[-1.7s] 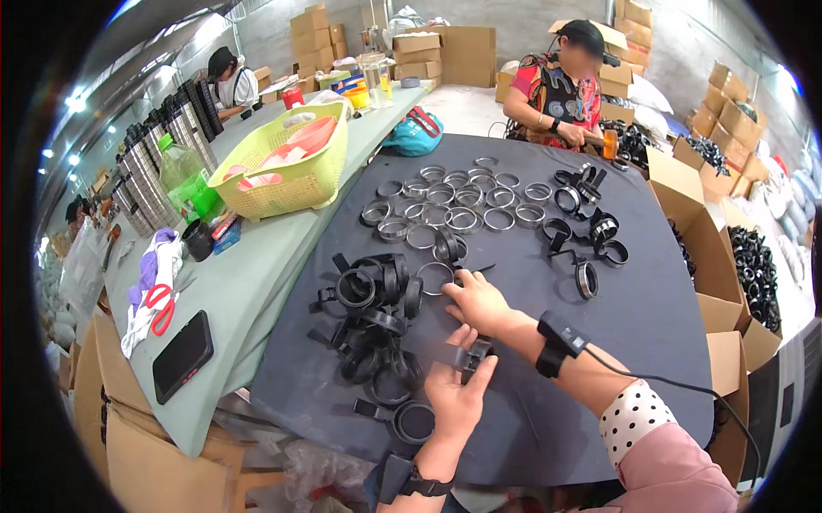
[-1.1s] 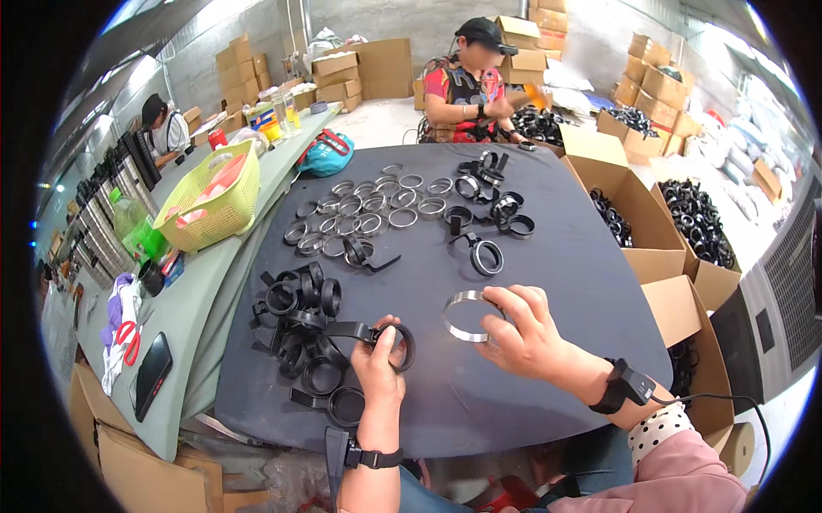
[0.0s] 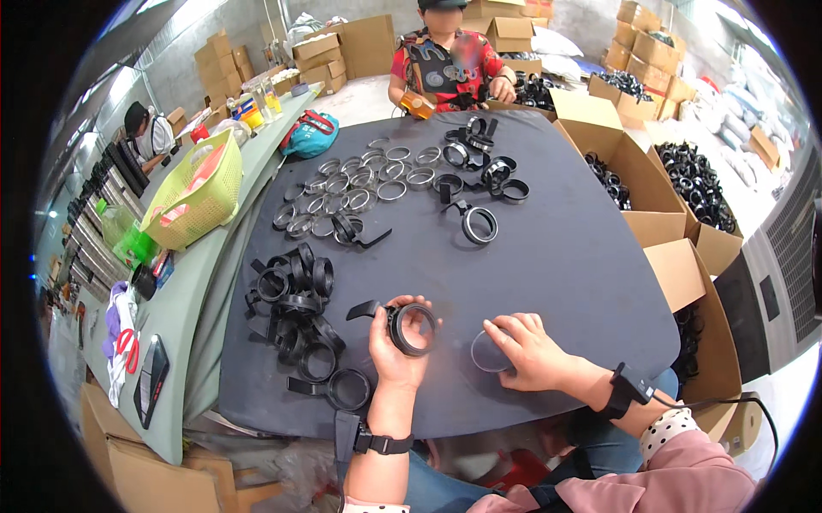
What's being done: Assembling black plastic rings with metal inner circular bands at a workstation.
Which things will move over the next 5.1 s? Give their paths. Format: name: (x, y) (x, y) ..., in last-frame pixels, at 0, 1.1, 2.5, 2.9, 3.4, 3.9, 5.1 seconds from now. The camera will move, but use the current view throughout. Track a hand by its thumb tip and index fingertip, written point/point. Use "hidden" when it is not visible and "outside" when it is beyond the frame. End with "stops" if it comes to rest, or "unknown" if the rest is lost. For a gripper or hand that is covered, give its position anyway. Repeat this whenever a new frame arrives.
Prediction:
black plastic ring with handle: (412, 328) (422, 335) (455, 343) (449, 352) (453, 350) (461, 336) (452, 312)
silver metal band: (493, 350) (434, 335) (458, 336) (483, 325) (493, 319) (512, 327) (512, 327)
left hand: (373, 307)/(404, 299) (398, 326)/(426, 308) (434, 331)/(436, 314) (417, 323)/(439, 318) (423, 316)/(448, 305) (441, 318)/(453, 301) (445, 316)/(439, 295)
right hand: (506, 375)/(485, 329) (429, 366)/(443, 302) (454, 363)/(463, 307) (480, 353)/(482, 298) (484, 342)/(490, 299) (466, 339)/(470, 323) (449, 331)/(453, 315)

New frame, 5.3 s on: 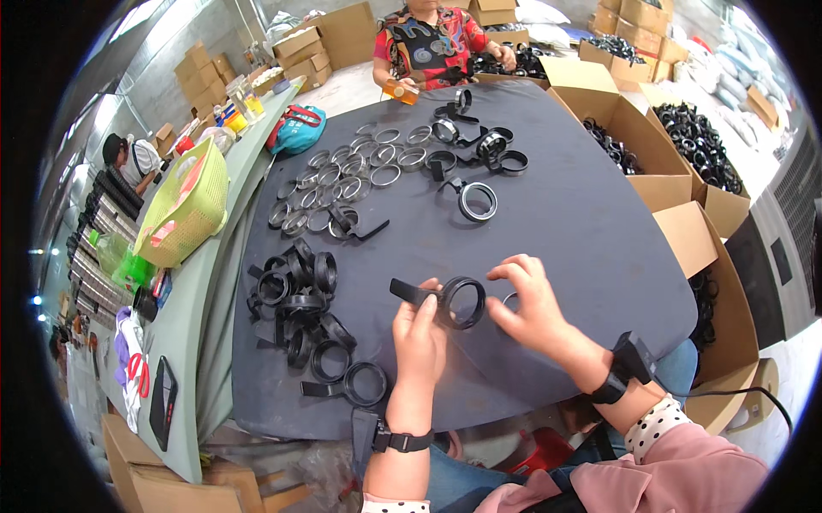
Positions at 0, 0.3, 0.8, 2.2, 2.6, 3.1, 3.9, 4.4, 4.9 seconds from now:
black plastic ring with handle: (460, 303) (465, 310) (463, 321) (480, 317) (477, 318) (478, 322) (482, 311) (453, 341) (437, 322)
left hand: (433, 297)/(435, 281) (435, 303)/(436, 282) (436, 312)/(441, 284) (463, 314)/(432, 290) (460, 311)/(455, 305) (457, 311)/(453, 304) (490, 340)/(488, 333) (427, 304)/(444, 310) (440, 310)/(436, 305)
right hand: (492, 304)/(493, 278) (488, 313)/(487, 282) (474, 329)/(465, 302) (492, 322)/(492, 287) (486, 336)/(489, 299) (487, 339)/(489, 300) (501, 315)/(497, 284) (513, 324)/(516, 295) (528, 326)/(528, 297)

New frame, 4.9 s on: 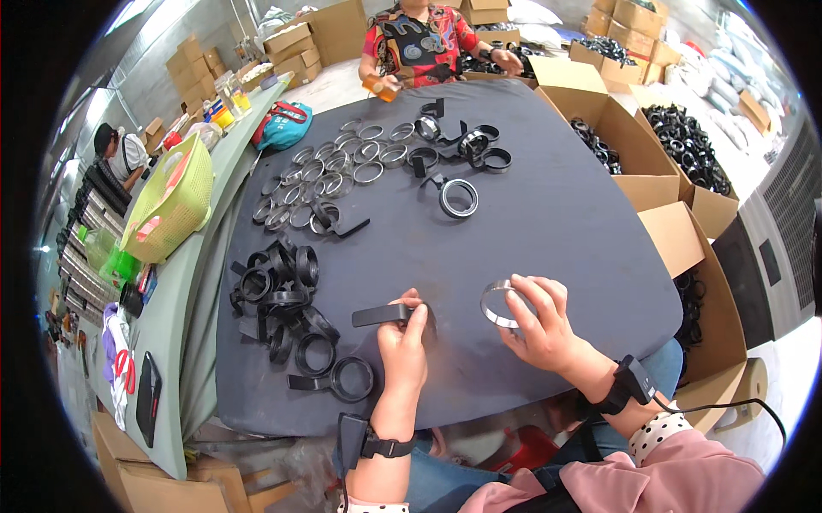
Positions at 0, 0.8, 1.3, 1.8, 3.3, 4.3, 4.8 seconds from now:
black plastic ring with handle: (414, 318) (427, 327) (426, 328) (417, 224) (467, 164) stops
silver metal band: (505, 304) (441, 322) (438, 324) (421, 223) (470, 163) stops
black plastic ring with handle: (352, 380) (352, 380) (352, 380) (352, 380) (352, 380) (420, 351) (422, 332)
silver metal band: hidden hidden hidden hidden (479, 306) (587, 321) (604, 318)
left hand: (418, 306)/(415, 301) (402, 317)/(428, 313) (393, 317)/(428, 313) (414, 304)/(409, 294) (399, 394)/(375, 373) (431, 355)/(410, 338) (435, 336)/(408, 315)
right hand: (507, 323)/(505, 293) (438, 337)/(451, 299) (434, 341)/(446, 303) (416, 245)/(417, 206) (509, 329)/(511, 321) (556, 339)/(568, 304) (551, 339)/(557, 296)

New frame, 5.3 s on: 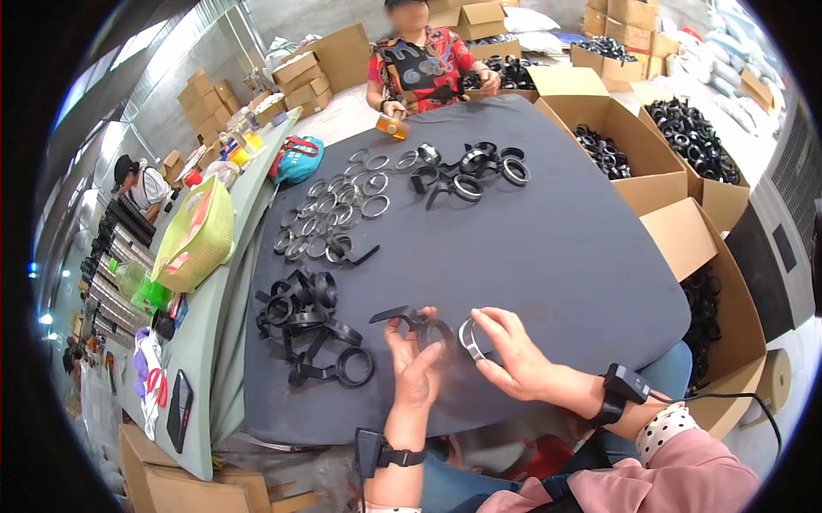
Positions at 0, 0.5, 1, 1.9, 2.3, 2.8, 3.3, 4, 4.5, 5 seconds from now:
black plastic ring with handle: (432, 336) (399, 346) (401, 347) (447, 276) (480, 202) (480, 202) (480, 202) (480, 202) hidden hidden
silver metal band: (474, 340) (409, 344) (411, 346) (451, 276) (482, 199) (482, 199) (482, 199) (482, 199) hidden hidden
black plastic ring with handle: (339, 249) (339, 249) (339, 249) (339, 249) (335, 252) (368, 315) (379, 307) (420, 315) (424, 317) (427, 316)
silver metal band: (375, 206) (375, 206) (375, 206) (375, 206) (375, 206) (375, 206) (380, 206) (553, 320) (574, 311) (588, 316)
left hand: (439, 347)/(401, 310) (368, 340)/(400, 329) (375, 349)/(407, 328) (393, 340)/(399, 322) (415, 335)/(412, 322) (402, 321)/(387, 316) (414, 328)/(403, 324) (423, 339)/(411, 331) stops
right hand: (479, 367)/(477, 313) (415, 366)/(422, 315) (413, 370)/(420, 317) (447, 295)/(449, 265) (386, 255)/(375, 231) (425, 337)/(414, 331) (394, 226)/(390, 209) (551, 342)/(553, 313) (569, 331)/(570, 301) (568, 344)/(615, 277)

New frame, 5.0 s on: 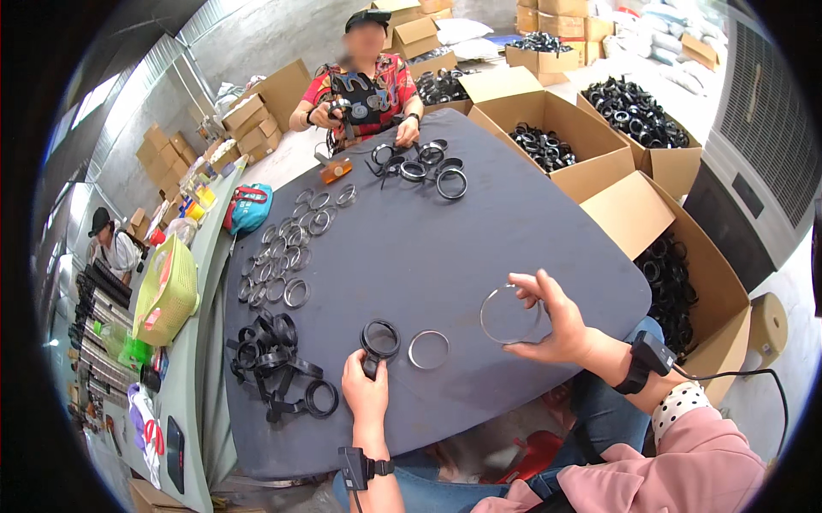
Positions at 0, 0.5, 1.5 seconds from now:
silver metal band: (510, 315) (506, 314) (511, 340)
right hand: (509, 345)/(533, 272) (516, 348)/(522, 259) (506, 363)/(498, 319)

